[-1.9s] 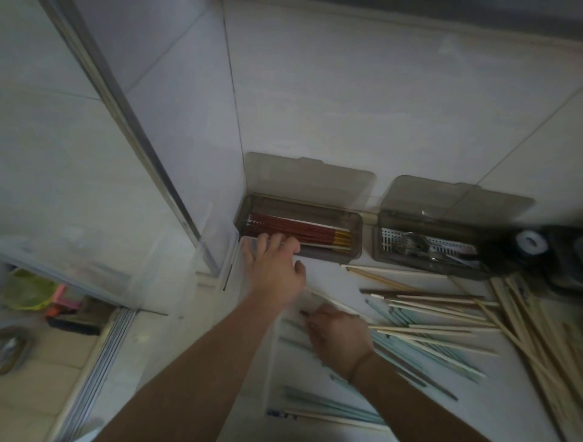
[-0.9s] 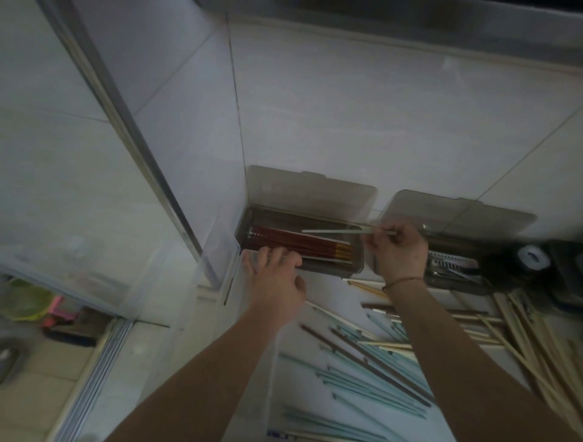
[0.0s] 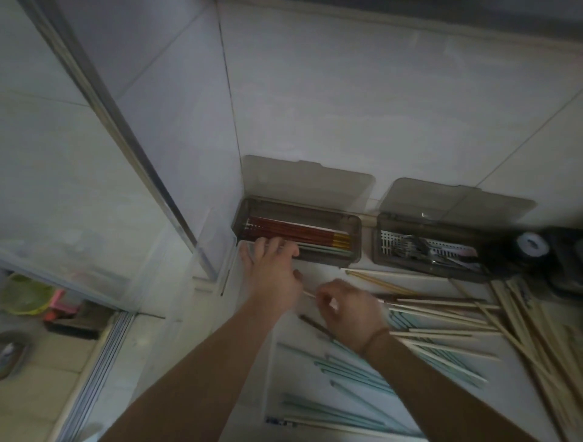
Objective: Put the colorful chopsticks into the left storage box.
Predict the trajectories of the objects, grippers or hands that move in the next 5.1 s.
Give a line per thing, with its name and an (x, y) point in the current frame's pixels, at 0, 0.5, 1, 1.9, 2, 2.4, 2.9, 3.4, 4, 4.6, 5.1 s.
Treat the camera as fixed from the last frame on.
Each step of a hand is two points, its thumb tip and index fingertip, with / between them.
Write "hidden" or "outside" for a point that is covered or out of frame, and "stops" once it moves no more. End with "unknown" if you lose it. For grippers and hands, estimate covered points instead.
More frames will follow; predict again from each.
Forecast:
teal chopstick: (322, 362) (322, 362) (371, 236) (313, 242) hidden hidden hidden hidden hidden hidden hidden
teal chopstick: (365, 380) (365, 380) (365, 380) (365, 380) (365, 380) (367, 384) (368, 247) (320, 229) (312, 232) stops
teal chopstick: hidden hidden hidden hidden hidden hidden (368, 358) (368, 358) (368, 357) (368, 356) (357, 234)
right hand: (322, 297)/(318, 297) (298, 354)/(301, 350) (389, 216)/(403, 198) (356, 236)/(352, 236) (339, 270)/(335, 271) (321, 377)/(333, 376) (386, 215)/(379, 211) (349, 228)/(351, 226) (321, 302)/(324, 307) (336, 389)/(336, 361) (400, 210)/(397, 207)

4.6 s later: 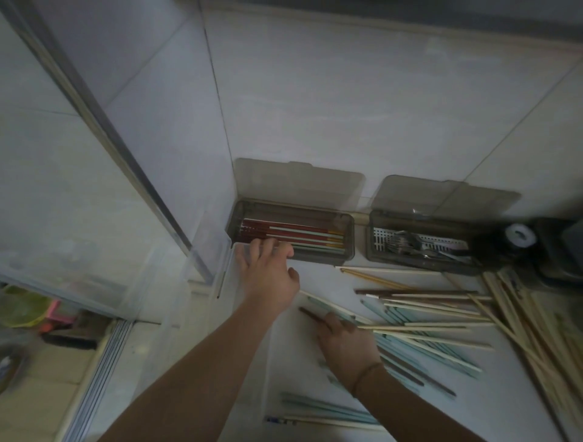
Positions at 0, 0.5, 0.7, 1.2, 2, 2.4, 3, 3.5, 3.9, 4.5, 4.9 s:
teal chopstick: (364, 351) (348, 232) (335, 211) (317, 228) (306, 234) (306, 234) (306, 234) (306, 234) hidden hidden hidden
teal chopstick: hidden (371, 365) (371, 365) (371, 365) (371, 365) (371, 365) (372, 371) (337, 258) (315, 230) (310, 234) (310, 234)
right hand: (335, 385)/(333, 358) (389, 206)/(387, 203) (366, 222)/(371, 218) (355, 230)/(360, 228) (342, 249)/(351, 228) (323, 284)/(322, 284) (336, 367)/(340, 361) (373, 234)/(375, 230) (346, 227)/(352, 226) (353, 246)/(349, 244) (311, 399)/(314, 393)

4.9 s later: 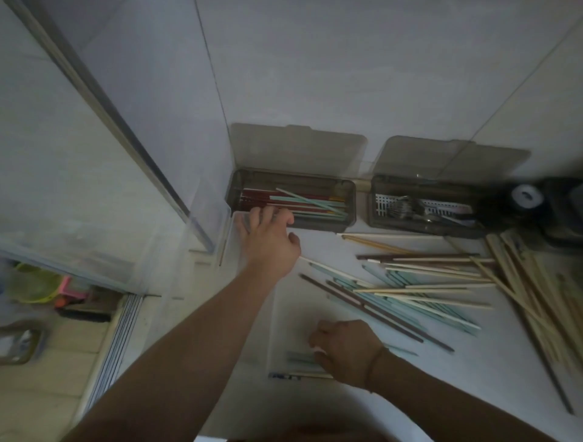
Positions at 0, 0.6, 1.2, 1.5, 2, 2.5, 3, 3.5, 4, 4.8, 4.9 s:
teal chopstick: (335, 364) (335, 367) (351, 284) (347, 195) (309, 201) (309, 201) hidden hidden hidden hidden hidden
teal chopstick: (335, 368) (335, 368) (335, 368) (335, 368) (335, 368) (335, 368) (335, 368) (338, 360) (339, 310) (308, 202) (308, 202)
right hand: (315, 357)/(317, 352) (321, 386)/(324, 379) (344, 253)/(335, 217) (372, 188)/(388, 174) (348, 201)/(345, 202) (318, 293)/(312, 288) (300, 370)/(301, 360) (299, 353)/(298, 338) (328, 275)/(328, 272) (340, 199)/(333, 199) (337, 194)/(333, 201)

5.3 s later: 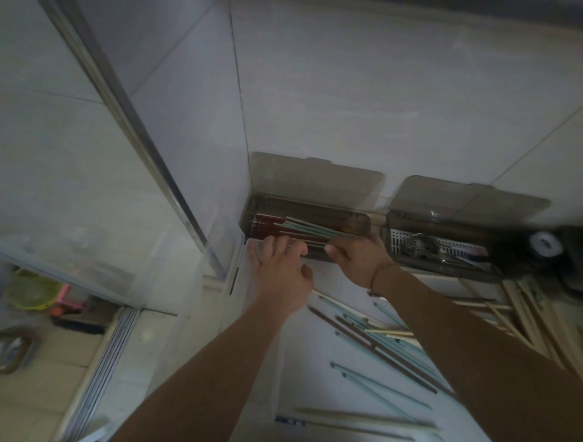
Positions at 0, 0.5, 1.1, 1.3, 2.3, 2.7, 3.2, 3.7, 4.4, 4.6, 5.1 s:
teal chopstick: (381, 386) (381, 386) (382, 380) (383, 379) (328, 223) (322, 228) hidden hidden hidden hidden hidden
teal chopstick: (388, 405) (388, 405) (388, 405) (388, 405) (388, 405) (388, 405) (377, 386) (390, 324) (328, 225) (324, 226) hidden
right hand: (327, 245)/(328, 249) (349, 328)/(345, 326) (348, 376)/(352, 372) (344, 377)/(344, 375) (359, 228)/(364, 224) (375, 232)/(371, 228) (346, 414)/(346, 390) (379, 262)/(375, 261) (353, 235)/(354, 228) (361, 237)/(365, 232) (358, 321)/(357, 320)

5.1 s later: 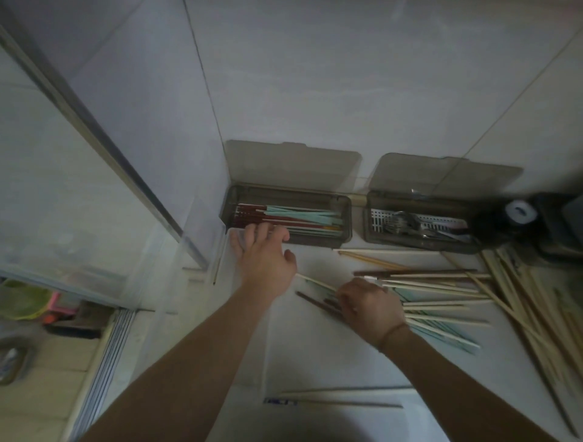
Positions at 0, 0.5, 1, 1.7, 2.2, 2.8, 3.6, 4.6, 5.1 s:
teal chopstick: (365, 337) (366, 341) (340, 241) (293, 219) (293, 219) (293, 219) hidden hidden hidden
teal chopstick: hidden hidden hidden hidden (375, 318) (358, 294) (314, 221) hidden hidden
teal chopstick: hidden hidden hidden hidden hidden hidden (393, 345) (395, 348) (324, 210)
right hand: (342, 299)/(342, 300) (332, 341)/(335, 327) (366, 203)/(363, 201) (344, 213)/(342, 210) (348, 315)/(347, 313) (340, 286)/(340, 284) (343, 217)/(341, 218) (361, 321)/(358, 319) (358, 210)/(358, 205)

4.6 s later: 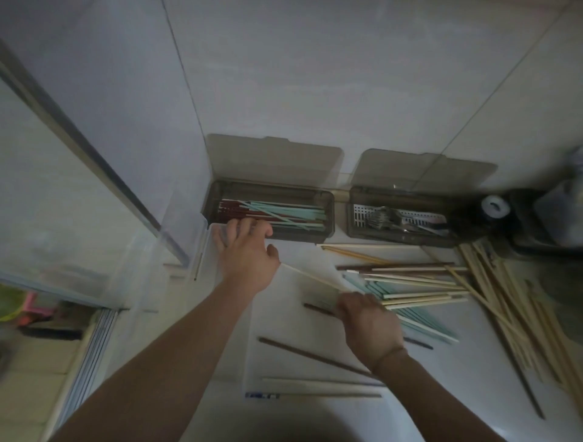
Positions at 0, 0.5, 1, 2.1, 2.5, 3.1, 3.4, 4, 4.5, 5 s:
teal chopstick: (375, 339) (307, 204) (288, 209) hidden hidden hidden hidden hidden hidden hidden
teal chopstick: (346, 309) (346, 309) (346, 309) (346, 230) (293, 207) (283, 209) hidden hidden hidden hidden
teal chopstick: hidden hidden hidden (360, 317) (360, 317) (363, 320) (364, 322) (352, 283) (292, 203) (285, 208)
right hand: (343, 314)/(340, 312) (340, 205)/(340, 199) (333, 228)/(329, 230) (360, 199)/(366, 181) (335, 207)/(332, 201) (331, 303)/(330, 299) (336, 321)/(329, 319) (338, 266)/(324, 257) (331, 203)/(330, 199) (344, 236)/(342, 235)

